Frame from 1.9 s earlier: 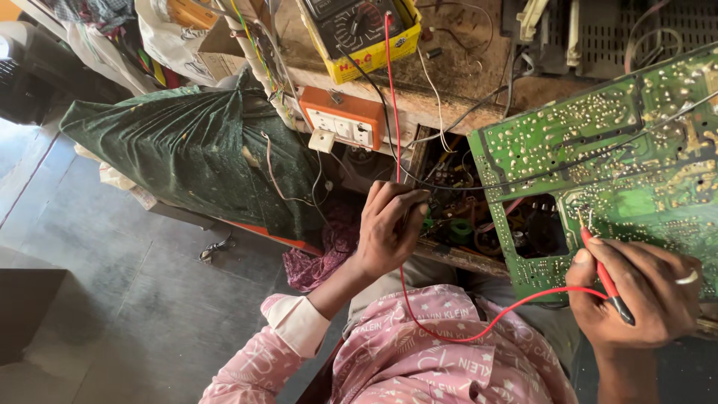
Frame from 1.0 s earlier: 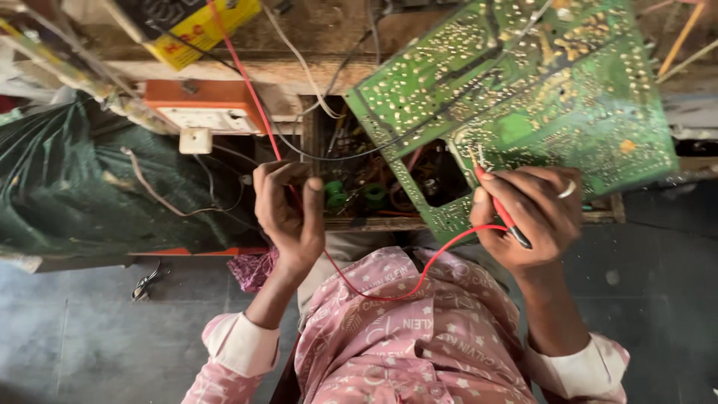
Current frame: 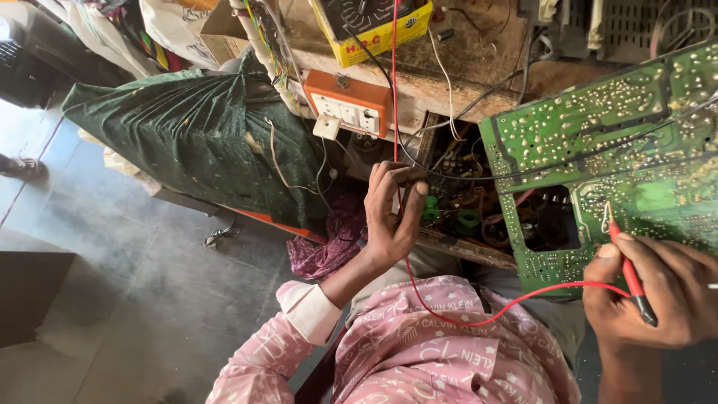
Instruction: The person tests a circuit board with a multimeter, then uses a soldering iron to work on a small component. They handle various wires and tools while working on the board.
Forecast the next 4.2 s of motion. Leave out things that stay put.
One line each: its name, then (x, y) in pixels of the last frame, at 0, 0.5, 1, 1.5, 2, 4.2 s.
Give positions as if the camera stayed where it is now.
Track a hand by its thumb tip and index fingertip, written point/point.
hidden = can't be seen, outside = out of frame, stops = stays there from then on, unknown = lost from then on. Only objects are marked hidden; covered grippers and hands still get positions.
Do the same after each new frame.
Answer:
red multimeter probe with lead: (630, 275) (631, 278) (627, 278) (622, 280) (594, 321) (665, 365)
right hand: (619, 259)/(623, 243) (618, 258)/(622, 245) (618, 257)/(621, 245) (610, 250)/(618, 241) (572, 288)/(589, 285) (632, 316)/(659, 317)

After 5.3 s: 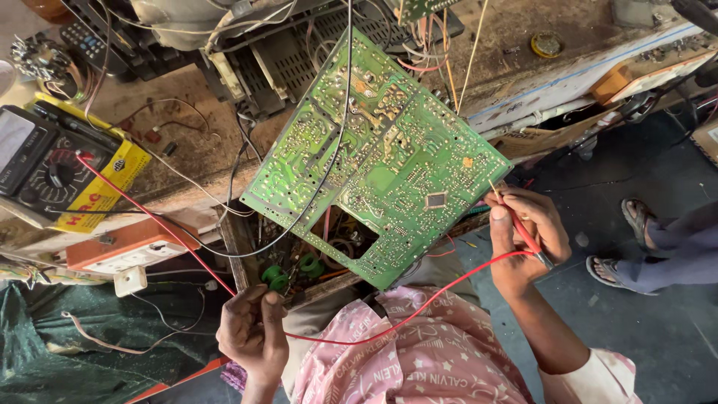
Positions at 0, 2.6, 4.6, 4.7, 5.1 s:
red multimeter probe with lead: (519, 228) (508, 201) (465, 295) stops
black multimeter probe with lead: hidden hidden hidden outside (422, 282)
left hand: (270, 293)/(260, 287) (152, 296)/(146, 290) (401, 323)/(405, 301) (377, 333)/(382, 308) (251, 174)/(243, 152)
right hand: (498, 207)/(507, 198) (495, 191)/(507, 172) unknown

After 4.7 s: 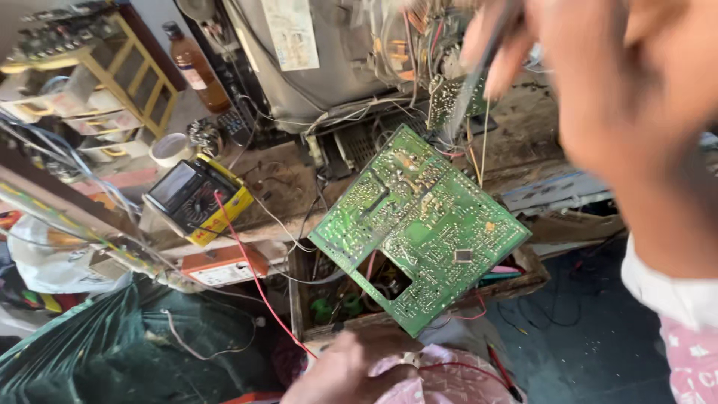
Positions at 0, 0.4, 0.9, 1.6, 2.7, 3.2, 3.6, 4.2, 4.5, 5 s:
large green and brown circuit board: (417, 228) (417, 228) (419, 229) (342, 248) (428, 233) (434, 236) (430, 230) stops
black multimeter probe with lead: (477, 73) (454, 346) (409, 372) outside stops
pink ribbon wire with connector: hidden hidden hidden hidden hidden (377, 150) (377, 150) (377, 150) (391, 154) (416, 144)
left hand: (400, 369)/(406, 346) (323, 214)/(320, 201) (351, 165)/(371, 146) (254, 211)/(242, 191) (367, 284)/(368, 271) (374, 290)/(373, 286) (376, 298)/(377, 286) stops
right hand: (565, 32)/(563, 26) (469, 348)/(452, 336) (484, 312)/(473, 276) (445, 354)/(437, 333) (535, 234)/(524, 220) (474, 147)/(462, 134) (481, 118)/(470, 121) (474, 154)/(459, 150) (480, 154)/(458, 143) (471, 170)/(471, 161)

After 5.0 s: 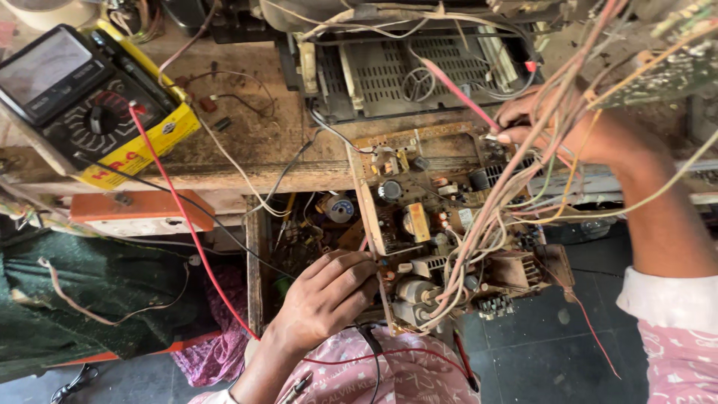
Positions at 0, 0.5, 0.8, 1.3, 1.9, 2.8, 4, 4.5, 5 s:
pink ribbon wire with connector: (460, 95) (453, 105) (439, 109) (444, 96) stops
thin brown wire with connector: (188, 43) (188, 43) (188, 43) (188, 43) (188, 43) (188, 43) (188, 43) (224, 46) (248, 48)
left hand: (364, 298)/(373, 280) (365, 296)/(373, 280) (366, 295)/(370, 283) (365, 299)/(377, 278) (360, 285)/(376, 267) (360, 245)/(371, 230) outside (304, 52)/(309, 39) (250, 85)/(263, 79)
right hand: (505, 144)/(503, 131) (492, 142)/(496, 127) (498, 144)/(486, 136) (479, 132)/(465, 83) (528, 124)/(522, 97) outside outside (532, 76)/(526, 66) (544, 115)/(529, 104)

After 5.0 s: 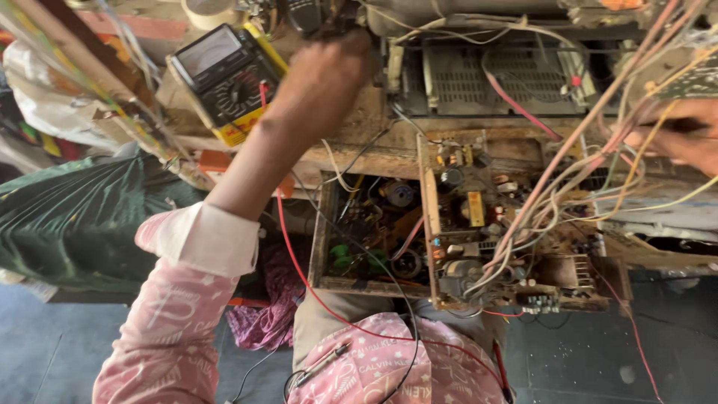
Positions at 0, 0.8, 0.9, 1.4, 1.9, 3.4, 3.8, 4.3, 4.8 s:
large green and brown circuit board: (510, 224) (510, 224) (510, 224) (510, 224) (510, 224) (488, 236) (492, 240) (496, 243) (501, 233)
thin brown wire with connector: (350, 50) (450, 121) (461, 126) (454, 135) (455, 143) (450, 101) stops
grey wire with white connector: hidden hidden hidden hidden hidden (580, 74) (573, 117) (575, 121) (580, 126)
left hand: (345, 81)/(356, 78) (442, 116)/(449, 110) (452, 127)/(458, 119) (422, 178)/(438, 157) (397, 248)/(408, 234) (420, 313)/(415, 262) (419, 314)/(418, 266) (422, 321)/(417, 272) (432, 325)/(418, 252)
right hand: (624, 135)/(608, 124) (484, 131)/(472, 113) (489, 133)/(480, 119) (496, 145)/(487, 134) (500, 146)/(489, 137) (574, 100)/(579, 79) (618, 156)/(607, 155) (660, 140)/(629, 152) (610, 178)/(609, 157)

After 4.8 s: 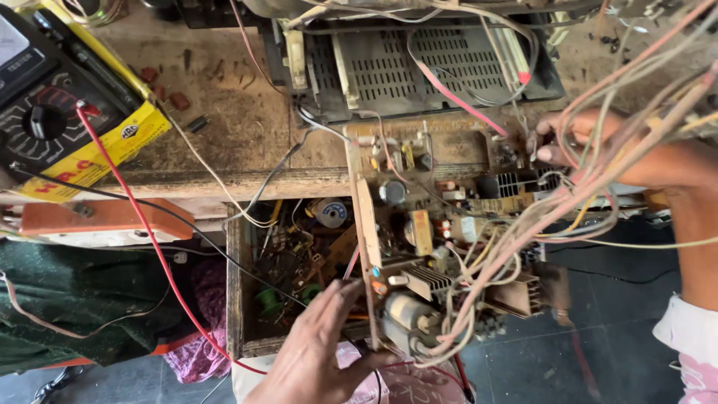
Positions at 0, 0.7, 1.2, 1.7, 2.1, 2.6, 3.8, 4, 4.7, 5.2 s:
large green and brown circuit board: (447, 236) (446, 220) (445, 210) (446, 211) (443, 212) (447, 211) (448, 208) (445, 212) (448, 212) (446, 206)
grey wire with white connector: (519, 118) (522, 115) (512, 91) (506, 90) (500, 96) (502, 88) (496, 61) stops
left hand: (388, 364)/(362, 280) (376, 351)/(346, 266) (383, 339)/(350, 262) (381, 338)/(352, 266) (381, 342)/(352, 268) (389, 340)/(357, 258) (388, 337)/(357, 263) (386, 333)/(353, 257) (383, 321)/(348, 249) (387, 321)/(353, 253)
right hand: (544, 161)/(539, 136) (553, 166)/(538, 140) (548, 137)/(534, 122) (548, 138)/(531, 125) (546, 137)/(528, 123) (550, 137)/(528, 123) (541, 103)/(522, 81) (486, 95)/(461, 69) (525, 90)/(492, 66) (515, 146)/(505, 131)

